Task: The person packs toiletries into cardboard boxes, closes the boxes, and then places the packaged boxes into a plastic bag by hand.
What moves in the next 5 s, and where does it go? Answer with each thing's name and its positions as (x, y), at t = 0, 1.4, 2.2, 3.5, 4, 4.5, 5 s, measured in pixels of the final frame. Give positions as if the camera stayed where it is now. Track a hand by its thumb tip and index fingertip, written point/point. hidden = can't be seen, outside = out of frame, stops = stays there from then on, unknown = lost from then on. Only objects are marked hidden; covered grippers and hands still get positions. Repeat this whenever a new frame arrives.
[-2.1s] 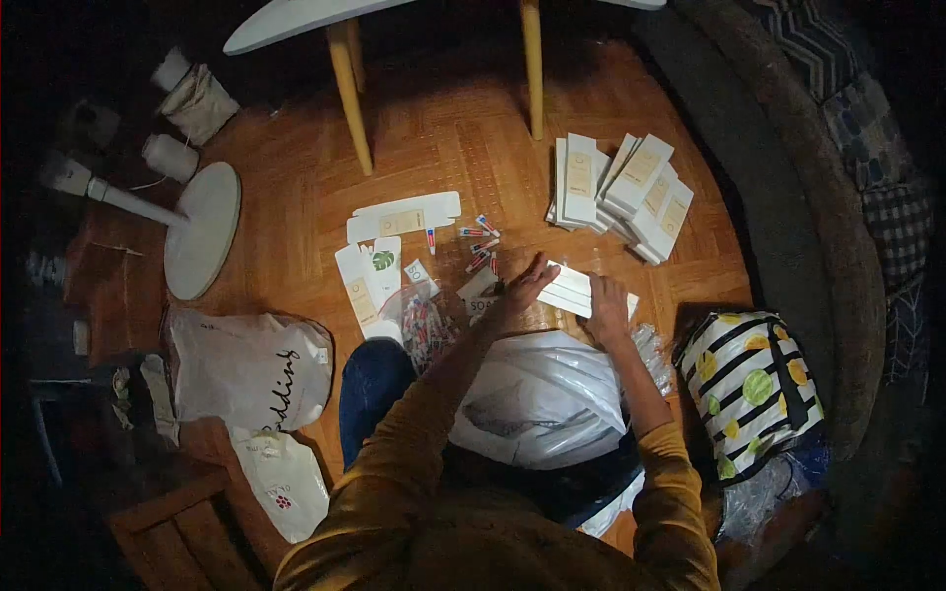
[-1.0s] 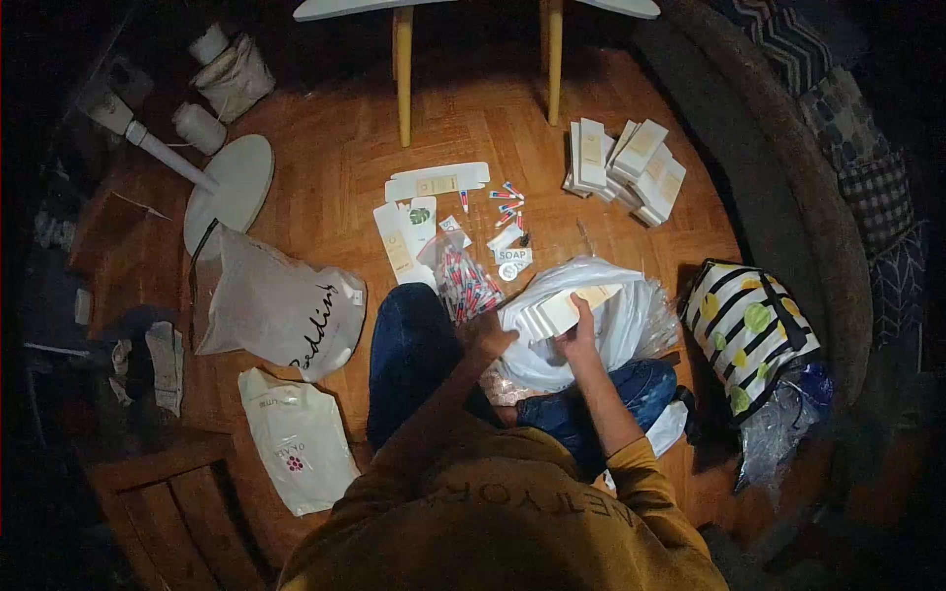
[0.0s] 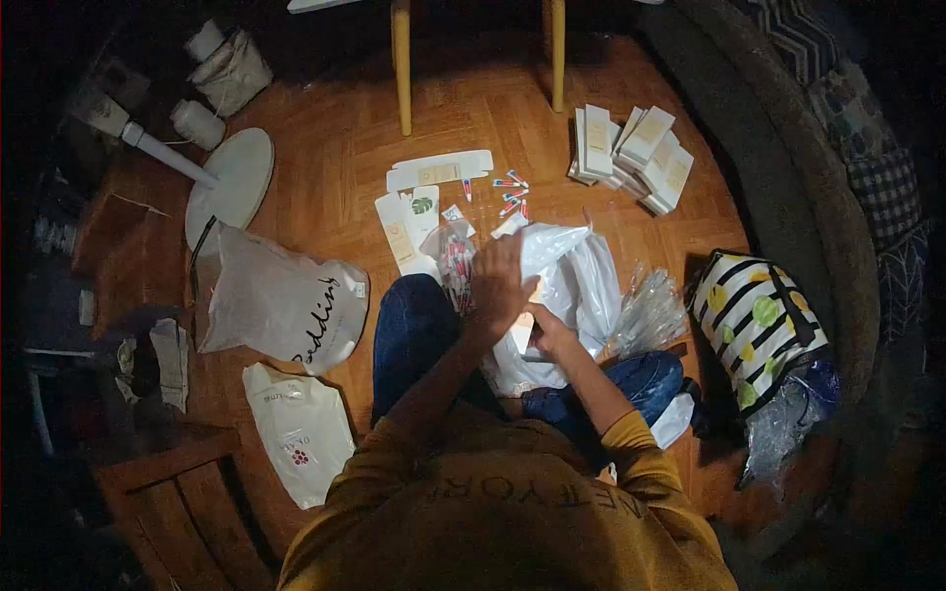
stack of white cardboard boxes: (667, 171) (667, 166) (704, 219) (560, 327) (556, 325) (558, 312) (550, 305)
left hand: (537, 282)/(521, 233) (524, 269)/(506, 224) (540, 302)/(546, 280) (591, 320)/(592, 295) (585, 299)/(579, 259) (585, 265)/(574, 243) (585, 271)/(577, 261)
right hand: (519, 305)/(512, 308) (663, 177)/(652, 186) (712, 250)/(706, 244) (565, 341)/(574, 332) (634, 322)/(637, 319) (616, 291)/(633, 277) (620, 255)/(626, 249)

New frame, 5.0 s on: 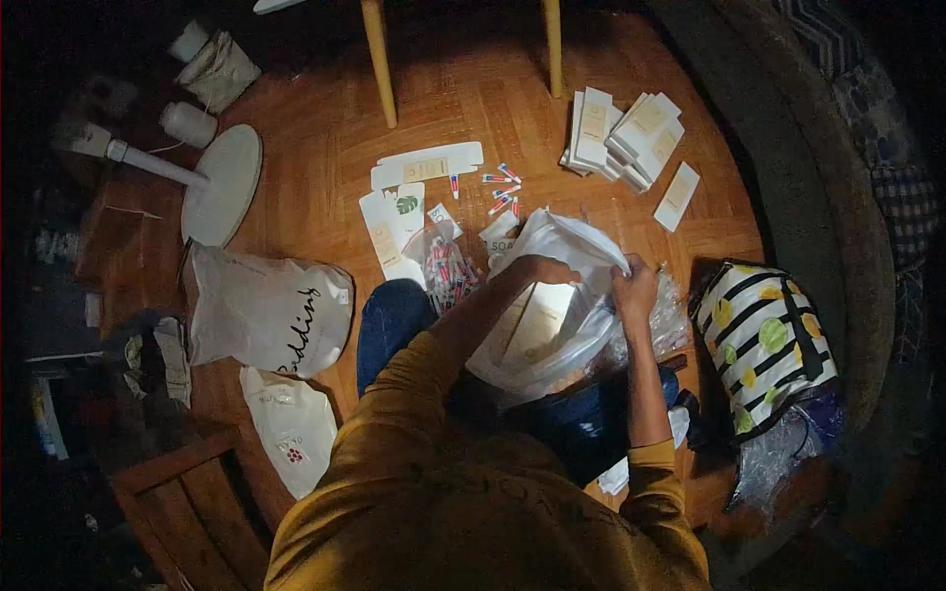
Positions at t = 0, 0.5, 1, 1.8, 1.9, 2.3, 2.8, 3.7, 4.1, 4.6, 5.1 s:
white plastic laundry bag: (550, 310) (554, 325) (547, 335) (576, 322) (576, 324) (568, 313) (570, 316) (561, 337) stops
stack of white cardboard boxes: (535, 319) (525, 333) (528, 332) (572, 332) (564, 341) (569, 333) stops
single white cardboard box: (677, 197) (677, 197) (677, 197) (677, 197) (677, 197) (677, 197) (677, 197) (679, 178) (642, 108) (627, 116) (621, 115)
left hand: (578, 279)/(570, 266) (557, 331)/(563, 302) (553, 269)/(553, 249) (538, 323)/(536, 313) (527, 319)/(525, 302) (500, 328)/(499, 316) (503, 320)/(501, 311) (543, 319)/(544, 304) stops
right hand: (614, 268)/(621, 260) (628, 293)/(634, 280) (642, 317)/(654, 298) (558, 333)/(594, 314) (558, 335)/(592, 311) (513, 331)/(521, 316) (524, 346)/(525, 344) (679, 178)/(680, 181) (639, 115)/(659, 137) (622, 114)/(661, 139) (620, 111)/(629, 122)

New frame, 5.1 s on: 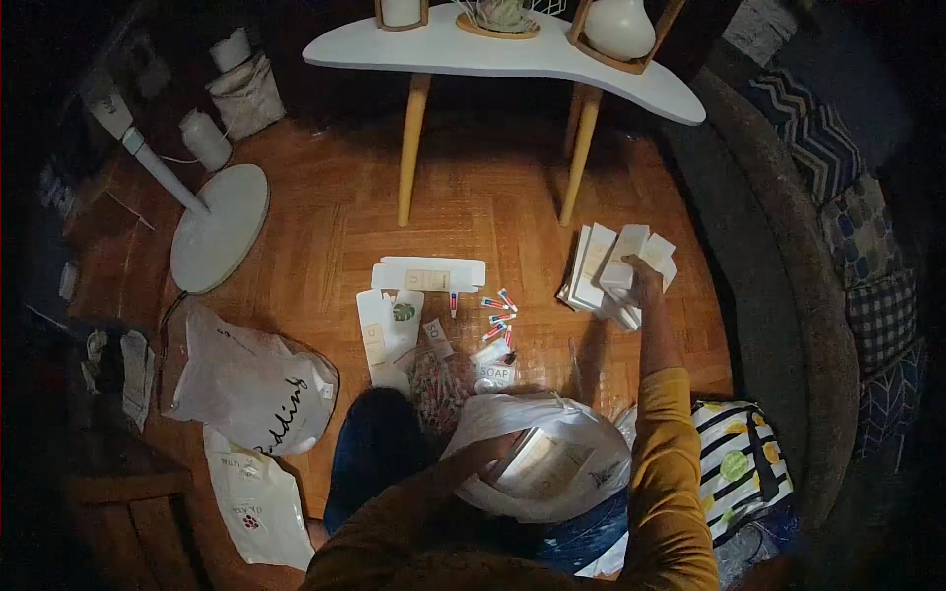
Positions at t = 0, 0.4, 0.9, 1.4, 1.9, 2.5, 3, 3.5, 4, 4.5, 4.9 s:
white plastic laundry bag: (538, 457) (538, 457) (533, 461) (551, 470) (547, 477) (543, 468) (538, 460) (533, 476) (516, 473) (541, 492) (539, 516)
single white cardboard box: (624, 257) (623, 255) (652, 405) hidden hidden hidden hidden hidden hidden hidden hidden
stack of white cardboard boxes: (625, 263) (623, 262) (640, 414) (518, 447) (524, 435) (540, 476) (522, 450) (507, 457) (521, 427) stops
left hand: (520, 446)/(524, 430) (521, 448)/(525, 431) (513, 468)/(524, 450) (481, 445)/(479, 422) (485, 438)/(489, 410) (530, 495)/(543, 477) (507, 452)/(508, 439) (484, 438)/(489, 411) (490, 358)/(473, 329) (524, 421)/(513, 392) (519, 455)/(522, 428)
right hand: (624, 254)/(628, 262) (621, 255)/(634, 267) (666, 426)/(653, 421) (513, 431)/(541, 414) (494, 434)/(511, 409) (578, 441)/(583, 429) (549, 475)/(538, 464) (503, 432)/(494, 420) (493, 459)/(475, 444) (495, 413)/(520, 387) (484, 416)/(491, 399)

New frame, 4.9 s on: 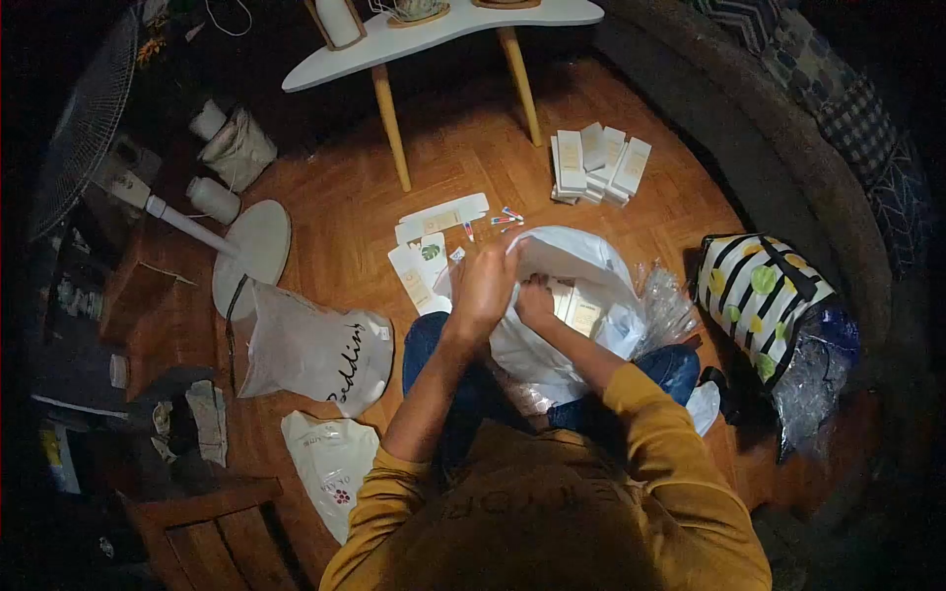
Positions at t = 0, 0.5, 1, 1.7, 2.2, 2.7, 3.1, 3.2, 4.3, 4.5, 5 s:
white plastic laundry bag: (568, 307) (558, 309) (563, 270) (570, 297) (562, 304) (583, 298) (580, 283) (582, 279) (550, 273) (564, 281) (558, 275)
stack of white cardboard boxes: (562, 303) (562, 308) (553, 306) (541, 304) (545, 294) (548, 284) (552, 274) (552, 274) hidden hidden hidden
stack of white cardboard boxes: (569, 161) (569, 161) (569, 161) (569, 161) (569, 161) (569, 161) (569, 161) (569, 161) (559, 159) (573, 127) (571, 280)
left hand: (523, 244)/(521, 231) (532, 211)/(539, 205) (574, 295)/(599, 258) (474, 333)/(481, 332) (439, 296)/(439, 298) (515, 317)/(517, 292) (524, 266)/(527, 236) (514, 261)/(524, 222) (512, 266)/(471, 229) (503, 260)/(481, 257) (489, 234)/(496, 254)
right hand: (520, 304)/(523, 289) (513, 337)/(512, 310) (530, 289)/(526, 268) (544, 288)/(536, 271) (581, 290)/(573, 271) (552, 274)/(548, 261) (570, 270)/(569, 264) (570, 275)/(567, 270) (553, 181)/(581, 165) (582, 158)/(577, 156) (576, 297)/(572, 268)

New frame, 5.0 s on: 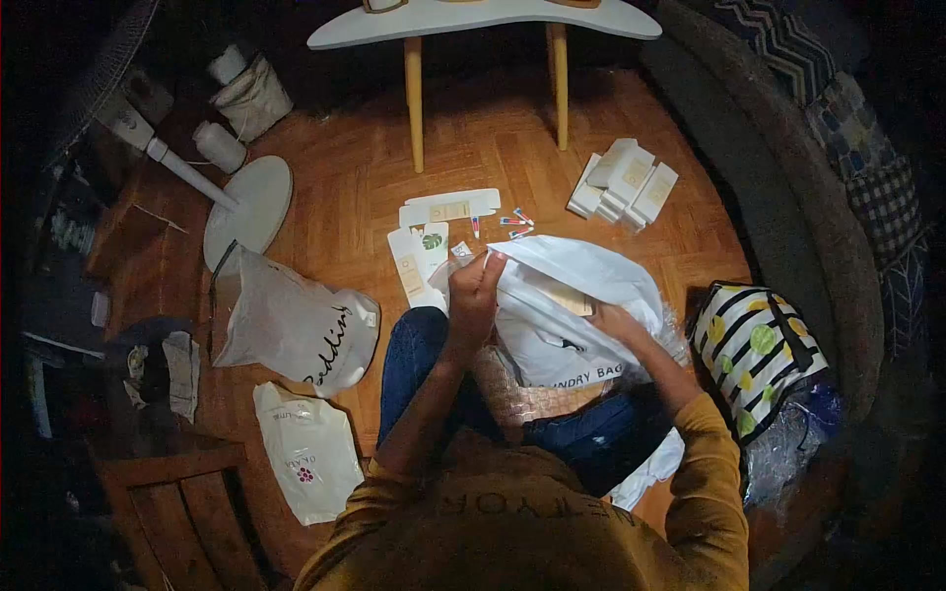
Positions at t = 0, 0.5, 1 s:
white plastic laundry bag: (569, 313) (589, 317) (601, 301)
left hand: (503, 254)/(506, 274) (521, 268)/(516, 256) (583, 270)/(580, 225)
right hand: (574, 319)/(577, 288) (573, 326)/(565, 308) (658, 198)/(648, 196)

